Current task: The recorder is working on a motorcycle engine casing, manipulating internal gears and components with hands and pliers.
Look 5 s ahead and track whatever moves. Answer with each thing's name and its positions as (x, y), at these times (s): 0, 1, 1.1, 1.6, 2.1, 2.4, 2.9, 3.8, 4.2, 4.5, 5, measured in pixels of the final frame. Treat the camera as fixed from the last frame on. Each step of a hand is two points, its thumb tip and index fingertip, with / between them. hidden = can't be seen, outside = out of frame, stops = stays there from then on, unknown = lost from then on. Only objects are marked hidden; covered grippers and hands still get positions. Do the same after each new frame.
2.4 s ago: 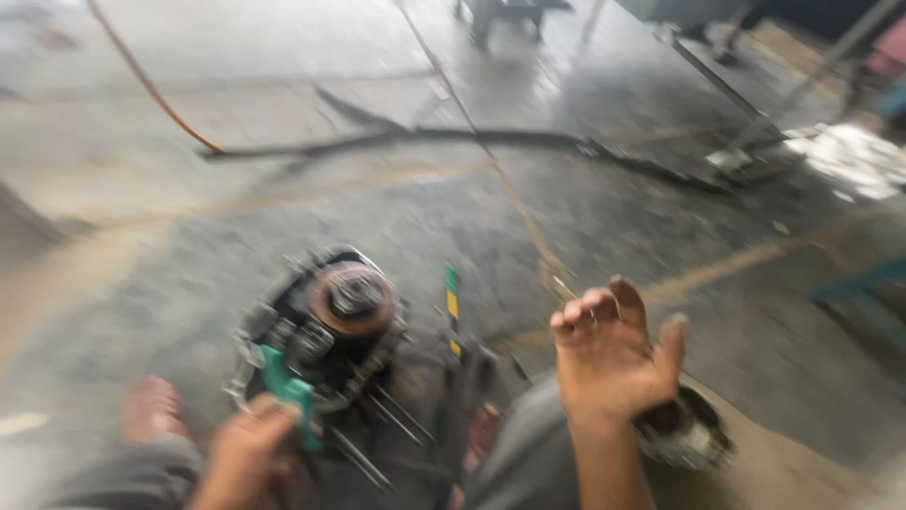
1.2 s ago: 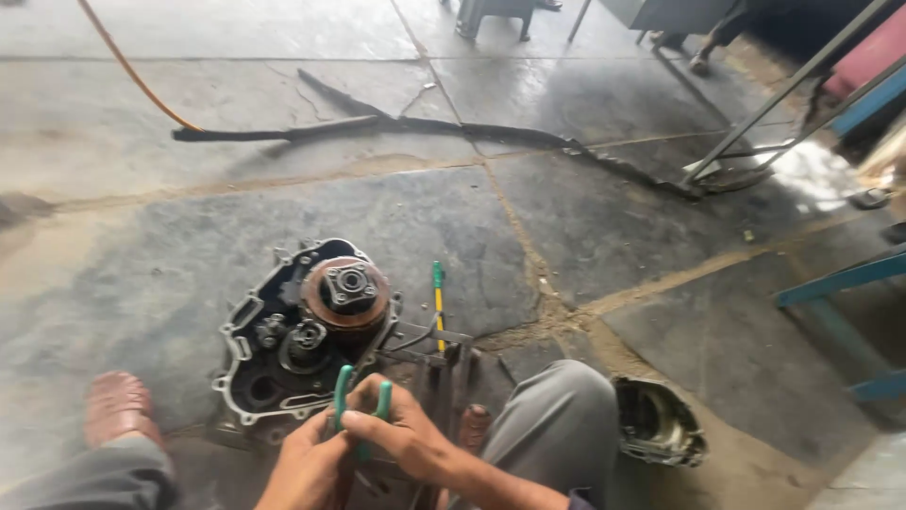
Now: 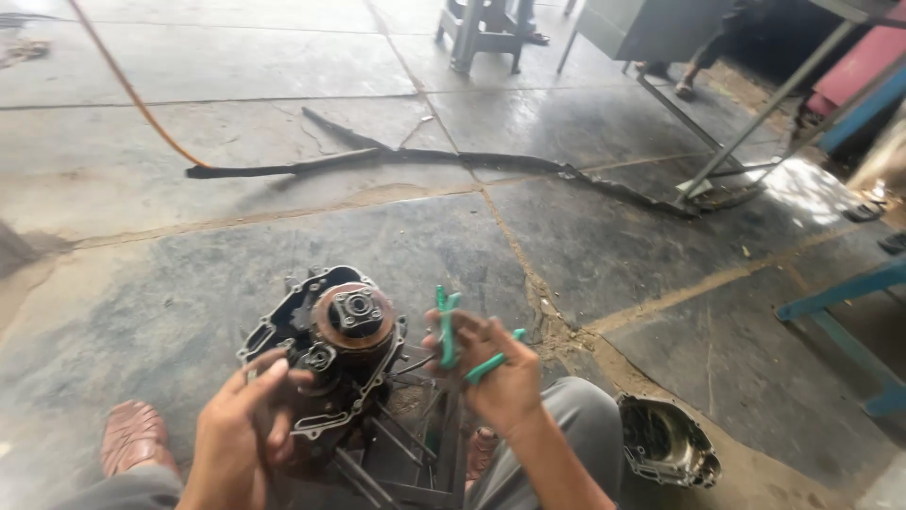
green-handled pliers: (459, 347) (474, 304) (446, 303) (568, 385) (374, 472) (368, 480) (574, 427) (506, 349) (469, 366) (466, 418) (482, 386)
left hand: (272, 365)/(284, 353) (291, 341)/(298, 333) (290, 338)/(300, 329) (292, 336)/(296, 332) (318, 318)/(320, 314) (316, 321)/(315, 319) (338, 348)/(333, 343) (328, 334)/(330, 327) (298, 311)/(292, 303) (350, 340)/(339, 334) (262, 321)/(248, 316)
right hand: (489, 316)/(448, 321) (513, 272)/(500, 267) (482, 261)/(469, 264) (621, 350)/(577, 351) (380, 475)/(362, 451) (351, 476)/(352, 460) (540, 410)/(536, 380) (519, 362)/(547, 285) (473, 356)/(491, 308) (442, 419)/(466, 400) (453, 378)/(474, 371)

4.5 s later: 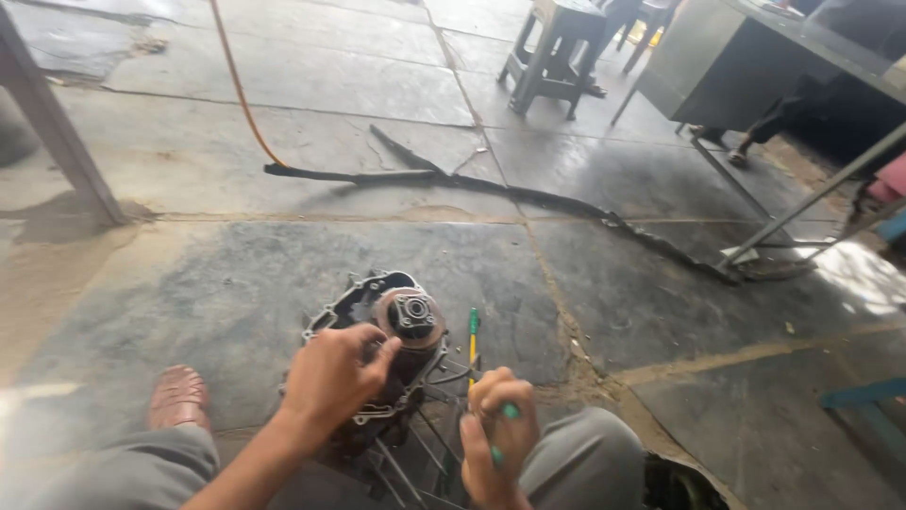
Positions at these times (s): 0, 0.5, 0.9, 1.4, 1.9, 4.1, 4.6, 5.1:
green-handled pliers: (498, 428) (511, 404) (502, 385) (484, 402) (484, 362) hidden (675, 444) (490, 438)
left hand: (395, 339)/(384, 333) (322, 308)/(309, 301) (355, 336)/(344, 326) (363, 345)/(353, 332) (365, 348)/(357, 321) (378, 342)/(368, 333) (373, 355)/(374, 342) (372, 358)/(369, 341)
right hand: (475, 425)/(500, 411) (484, 391)/(505, 387) (504, 377)/(516, 352) (473, 381)/(486, 378) (468, 298)/(484, 301) unknown

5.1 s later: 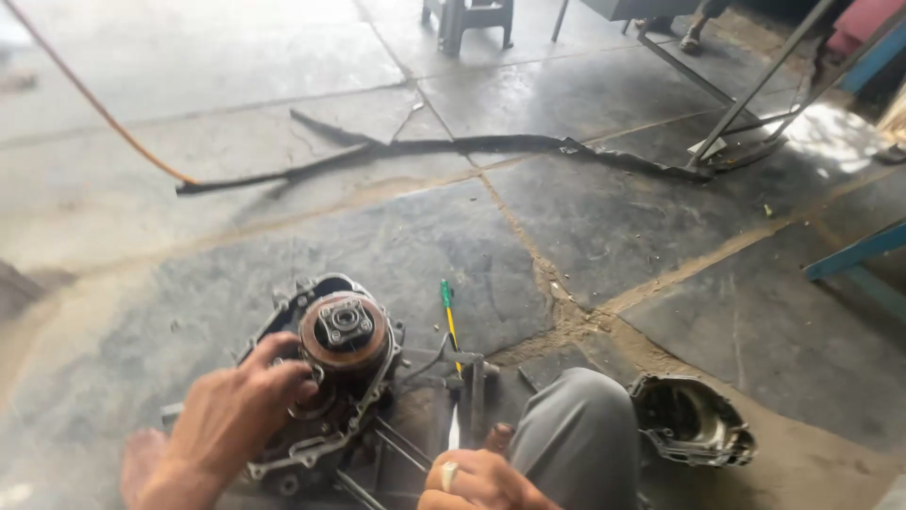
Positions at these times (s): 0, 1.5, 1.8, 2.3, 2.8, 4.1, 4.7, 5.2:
green-handled pliers: (454, 442) (454, 450) (500, 411) (559, 361) (553, 365) (545, 360) stops
left hand: (308, 390)/(302, 371) (296, 398)/(306, 375) (310, 398)/(303, 390) (309, 386)/(298, 383) (294, 386)/(299, 381) (311, 392)/(292, 376) (312, 379)/(293, 377) (307, 384)/(297, 382)
right hand: (421, 506)/(439, 502) outside/(425, 504) outside (605, 345)/(581, 325) (604, 345)/(581, 319) (596, 338)/(576, 316) stops

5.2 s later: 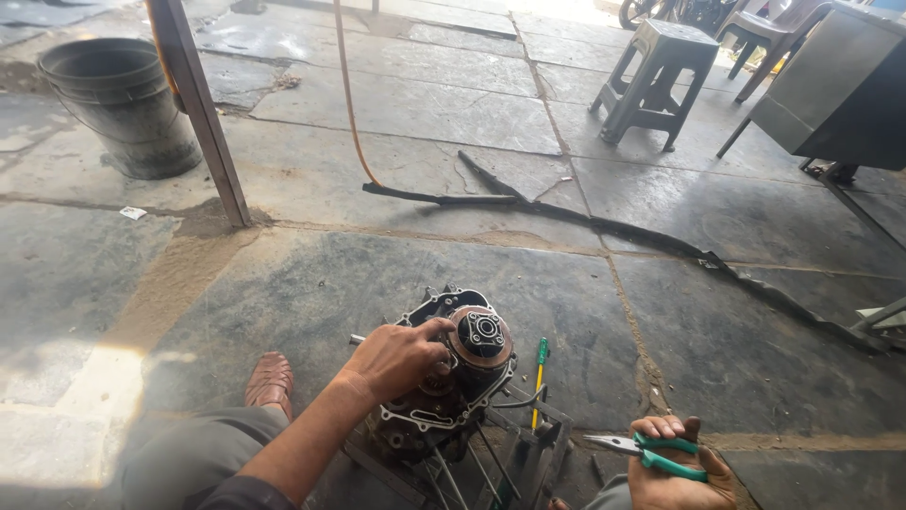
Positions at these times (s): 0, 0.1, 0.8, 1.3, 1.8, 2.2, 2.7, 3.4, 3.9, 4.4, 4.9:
green-handled pliers: (648, 450) (649, 450) (644, 450) (648, 453) (649, 456) (647, 454) (677, 452) (603, 466) stops
right hand: (717, 449)/(697, 421) (715, 442)/(694, 417) (713, 433)/(692, 416) (707, 428)/(691, 419) (712, 439)/(694, 422) (710, 438)/(692, 423) (748, 458)/(721, 438) (644, 456)/(622, 411) stops

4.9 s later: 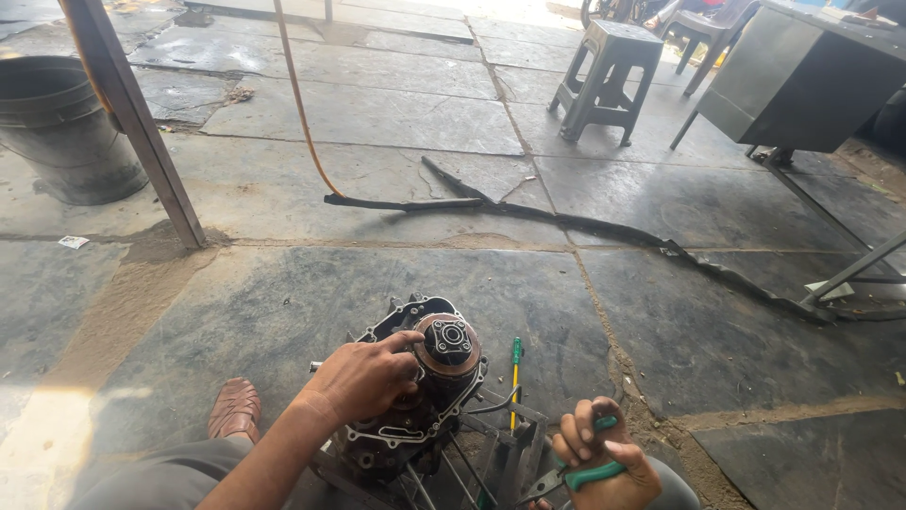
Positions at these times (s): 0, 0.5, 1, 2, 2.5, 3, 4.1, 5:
green-handled pliers: (578, 463) (576, 466) (600, 471) (560, 475) stops
left hand: (412, 386)/(405, 376) (415, 384)/(403, 376) (395, 373)/(407, 371) (410, 383)/(417, 373) (424, 389)/(413, 371) (419, 383)/(417, 372) (409, 380)/(412, 372) (406, 379)/(415, 372)
right hand: (618, 446)/(594, 403) (615, 446)/(591, 403) (608, 474)/(581, 442) (574, 473)/(545, 439) stops

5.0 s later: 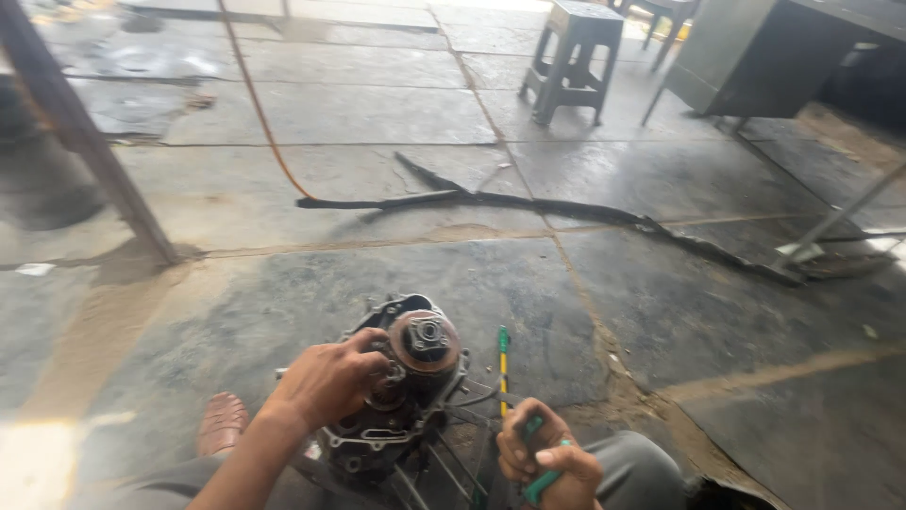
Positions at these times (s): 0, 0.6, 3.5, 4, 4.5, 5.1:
green-handled pliers: (535, 458) (534, 449) hidden hidden (667, 439) (529, 388)
left hand: (379, 380)/(387, 371) (395, 390)/(385, 370) (394, 380)/(387, 354) (385, 383)/(395, 366) (396, 369)/(389, 353) (386, 375)/(384, 345)
right hand: (555, 453)/(523, 420) (550, 435)/(520, 405) unknown

